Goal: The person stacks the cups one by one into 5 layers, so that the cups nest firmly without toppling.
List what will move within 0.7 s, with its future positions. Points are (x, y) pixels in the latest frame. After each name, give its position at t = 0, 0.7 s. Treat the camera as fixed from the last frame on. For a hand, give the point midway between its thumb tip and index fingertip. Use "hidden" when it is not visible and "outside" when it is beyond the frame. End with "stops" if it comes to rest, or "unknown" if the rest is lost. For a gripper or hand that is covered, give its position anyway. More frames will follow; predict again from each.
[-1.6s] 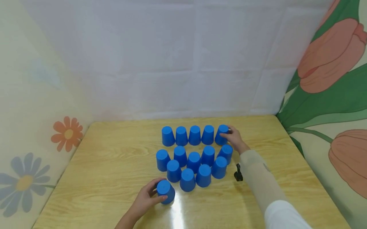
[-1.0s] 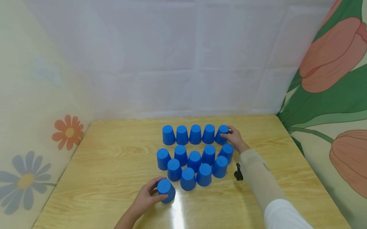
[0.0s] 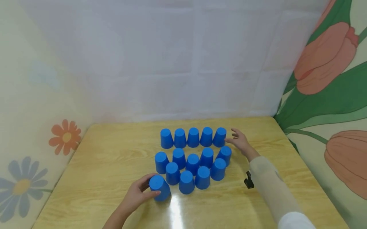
blue plastic cup: (160, 188) (155, 174)
left hand: (149, 180) (144, 165)

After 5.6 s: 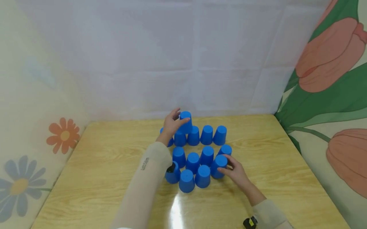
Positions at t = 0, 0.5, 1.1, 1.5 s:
blue plastic cup: (219, 166) (219, 161) (219, 151) (218, 143)
left hand: (173, 112) (167, 112) (167, 120) unknown
right hand: (206, 160) (207, 154) (207, 145) (206, 136)

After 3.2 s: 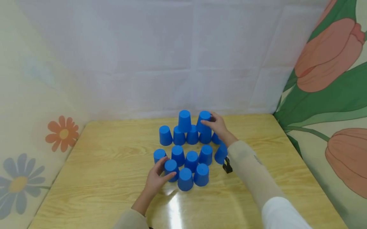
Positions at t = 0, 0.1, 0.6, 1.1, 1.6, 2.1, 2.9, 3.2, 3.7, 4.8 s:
blue plastic cup: (171, 170) (172, 171) (171, 170) (172, 171) (171, 172) (167, 173) (162, 167) (162, 160) (164, 147) (167, 123)
left hand: (160, 162) (160, 163) (160, 165) (161, 165) (160, 166) (156, 167) (150, 160) (151, 154) (153, 141) (156, 117)
right hand: (191, 116) (191, 115) (190, 115) (189, 115) (191, 115) (194, 117) (201, 132) (202, 140) (201, 151) (195, 168)

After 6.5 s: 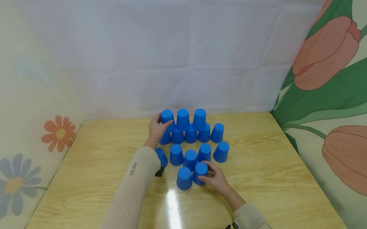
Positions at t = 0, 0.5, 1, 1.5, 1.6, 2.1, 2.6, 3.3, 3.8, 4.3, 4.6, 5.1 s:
blue plastic cup: (200, 173) (200, 174) (202, 174) (205, 173) (206, 172) (208, 168) (210, 158) (217, 133) (218, 124) (215, 120) stops
left hand: (156, 116) (156, 116) (153, 117) (147, 122) (146, 123) (143, 139) (145, 148) (147, 151) stops
right hand: (188, 167) (188, 167) (190, 167) (193, 166) (194, 165) (197, 161) (199, 151) (206, 127) (206, 118) (202, 114) stops

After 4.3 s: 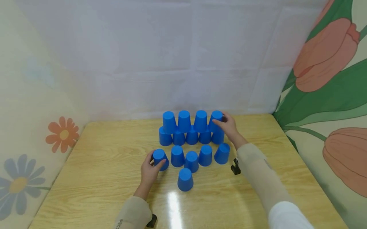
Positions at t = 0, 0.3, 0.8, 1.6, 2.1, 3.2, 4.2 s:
blue plastic cup: (161, 160) (161, 160) (160, 160) (156, 155) (153, 147) (162, 124) (181, 108)
left hand: (150, 153) (150, 153) (149, 153) (144, 148) (143, 140) (149, 120) (169, 101)
right hand: (203, 115) (203, 115) (204, 115) (208, 118) (210, 125) (185, 164) (174, 174)

